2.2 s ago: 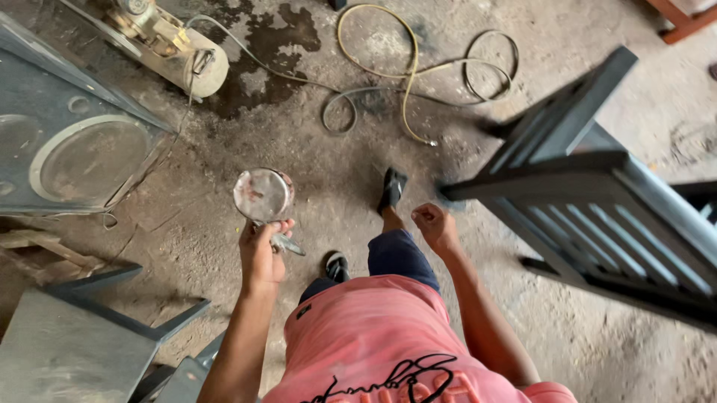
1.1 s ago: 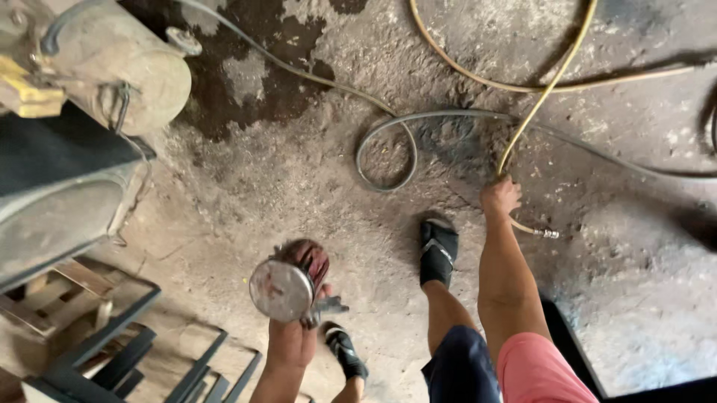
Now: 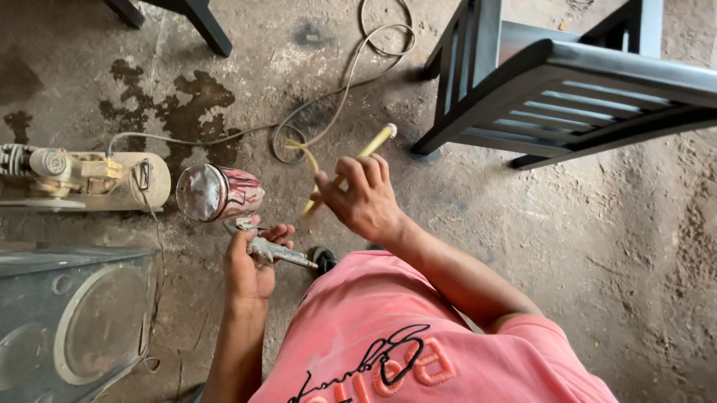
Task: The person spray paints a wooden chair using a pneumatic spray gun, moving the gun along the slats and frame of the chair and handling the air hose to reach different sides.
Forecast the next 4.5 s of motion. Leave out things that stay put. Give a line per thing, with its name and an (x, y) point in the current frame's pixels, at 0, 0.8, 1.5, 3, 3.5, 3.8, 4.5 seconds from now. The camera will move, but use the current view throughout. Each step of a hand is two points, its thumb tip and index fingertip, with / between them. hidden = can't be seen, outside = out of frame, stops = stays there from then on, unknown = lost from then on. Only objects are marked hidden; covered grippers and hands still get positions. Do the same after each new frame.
metal spray gun with paint cup: (237, 215) (340, 265) outside outside outside outside outside
long yellow air hose: (314, 162) (415, 240) outside (495, 322) outside outside (488, 366)
left hand: (248, 228)/(260, 216) (355, 277)/(350, 265) outside outside outside outside outside
right hand: (320, 196)/(314, 176) (450, 309)/(452, 302) outside (647, 314)/(650, 313) outside outside (563, 329)/(562, 311)

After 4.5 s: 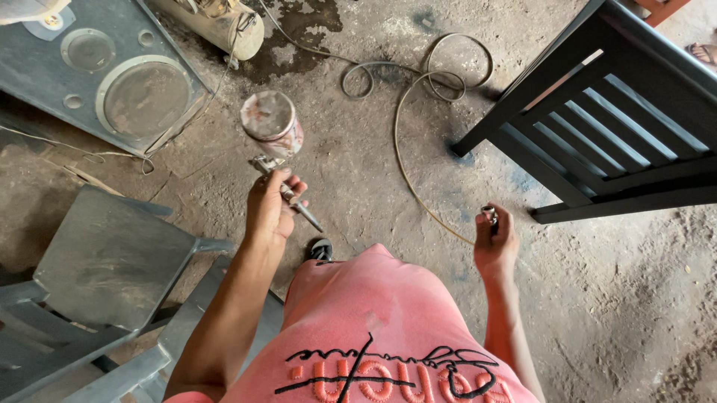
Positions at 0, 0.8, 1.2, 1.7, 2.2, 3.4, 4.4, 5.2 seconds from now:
metal spray gun with paint cup: (273, 151) (355, 146) (398, 131) (409, 129) (387, 136) (393, 133) (405, 142) (413, 156)
long yellow air hose: (403, 174) (420, 178) (439, 175) (455, 171) (459, 174) (464, 177) (457, 170) (446, 156)
left hand: (285, 171)/(286, 173) (361, 166)/(358, 167) (407, 149)/(400, 155) (418, 145)/(414, 156) (394, 147)/(390, 152) (406, 140)/(399, 145) (416, 155)/(415, 166) (421, 174)/(418, 179)
right hand: (483, 216)/(491, 207) (461, 232)/(471, 214) (452, 226)/(463, 204) (440, 235)/(451, 213) (436, 231)/(442, 207) (432, 233)/(448, 210) (437, 227)/(455, 210) (423, 229)/(446, 195)

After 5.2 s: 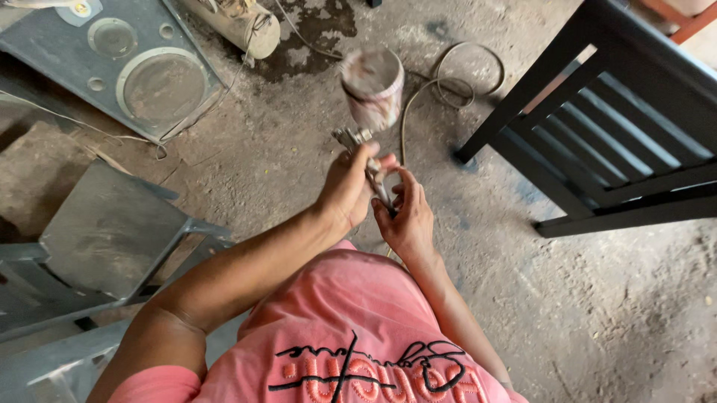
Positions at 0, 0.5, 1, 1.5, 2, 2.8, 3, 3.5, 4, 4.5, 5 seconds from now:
metal spray gun with paint cup: (367, 125) (407, 118) outside (561, 47) outside (597, 241) outside (605, 235) (574, 184) (579, 18) (550, 9)
long yellow air hose: (403, 129) (357, 204) (345, 160) (266, 146) (273, 186) (478, 355) (562, 354) outside outside (461, 180) (467, 105)
left hand: (371, 141)/(372, 149) (386, 160)/(390, 152) (352, 196)/(354, 196) (190, 133)/(194, 133) unknown
right hand: (378, 203)/(401, 168) (374, 177)/(374, 148) outside (560, 7)/(571, 3) (509, 21)/(511, 9) (582, 306)/(573, 293) outside (585, 280)/(580, 268) (558, 231)/(551, 236) (561, 77)/(552, 72) (533, 48)/(528, 39)

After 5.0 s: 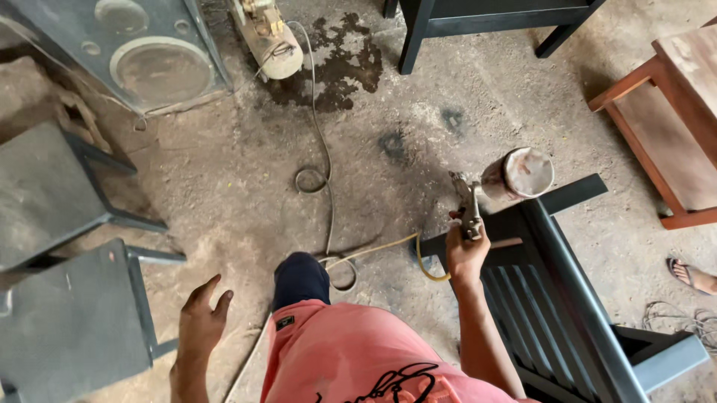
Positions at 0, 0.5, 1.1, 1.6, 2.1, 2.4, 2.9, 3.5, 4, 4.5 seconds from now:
metal spray gun with paint cup: (482, 196) (454, 109) (451, 36) outside outside outside (389, 2) outside (436, 6) (453, 53)
long yellow air hose: (375, 247) (365, 144) (379, 83) (386, 38) outside (332, 4) (341, 8) outside (390, 36) (416, 81)
left hand: (228, 291)/(218, 274) (201, 158)/(200, 160) (301, 60)/(302, 45) (320, 38)/(320, 26) (303, 33)/(301, 16) (292, 31)/(284, 31) (293, 30)/(285, 26) (321, 30)/(324, 25) (404, 33)/(410, 43) (412, 95)/(414, 100)
right hand: (455, 223)/(454, 213) (423, 132)/(429, 122) (425, 60)/(430, 50) (406, 16)/(409, 9) outside (359, 1)/(364, 2) (365, 6)/(371, 9) outside (417, 9)/(417, 17) (444, 59)/(444, 65)

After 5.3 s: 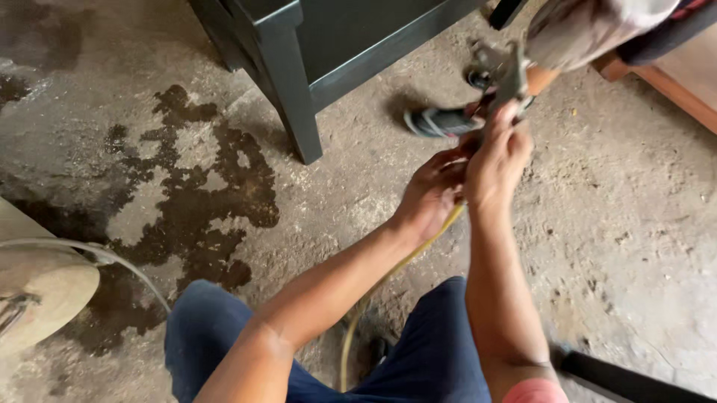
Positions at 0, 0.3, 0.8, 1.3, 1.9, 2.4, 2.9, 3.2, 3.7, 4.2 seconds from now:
metal spray gun with paint cup: (527, 65) (459, 138) (391, 172) (375, 176) (373, 178) (382, 179) (351, 150) (332, 172) (326, 178) (419, 101)
long yellow air hose: (392, 272) (340, 348) (329, 299) (313, 299) (312, 293) (320, 285) (332, 288) (332, 274) (324, 274) (335, 277)
left hand: (456, 181)/(464, 163) (421, 223)/(425, 208) (345, 209)/(349, 211) (380, 247)/(383, 244) (381, 247)/(381, 236) (384, 244)/(390, 235) (386, 268)/(383, 253) (380, 277)/(377, 261) (366, 283)/(370, 274) (368, 140)/(372, 102)
right hand: (514, 115)/(482, 123) (456, 181)/(434, 171) (398, 209)/(380, 200) (377, 235)/(355, 226) (371, 234)/(355, 223) (378, 230)/(363, 221) (360, 201)/(362, 190) (334, 206)/(351, 200) (325, 199)/(345, 196) (377, 168)/(377, 161)

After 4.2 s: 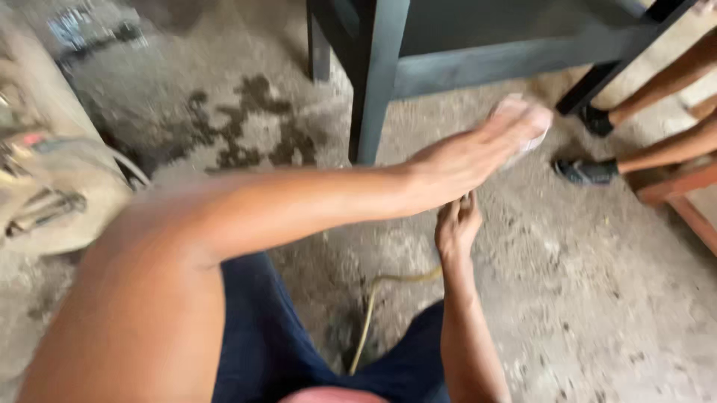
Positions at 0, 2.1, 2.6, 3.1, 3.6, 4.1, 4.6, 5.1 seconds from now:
metal spray gun with paint cup: (515, 140) (518, 163) (498, 154) (427, 94) (384, 81) (376, 86) (368, 91) (352, 116)
long yellow air hose: (379, 280) (378, 259) (456, 237) (416, 186) (380, 179) (371, 181) (365, 184) (358, 191)
black wooden chair: (482, 39) (393, 79) (381, 69) (463, 47) stops
left hand: (474, 151)/(491, 119) (379, 58)/(384, 27) (305, 110)/(304, 92) (409, 209)/(401, 201) (362, 198)/(358, 202) (359, 196)/(356, 197) (355, 200)/(352, 198) (351, 204)/(347, 202)
right hand: (457, 187)/(453, 185) (519, 187)/(497, 189) (500, 164)/(479, 173) (431, 101)/(415, 115) (387, 92)/(376, 106) (375, 97)/(364, 110) (367, 100)/(360, 111) (351, 113)/(351, 115)

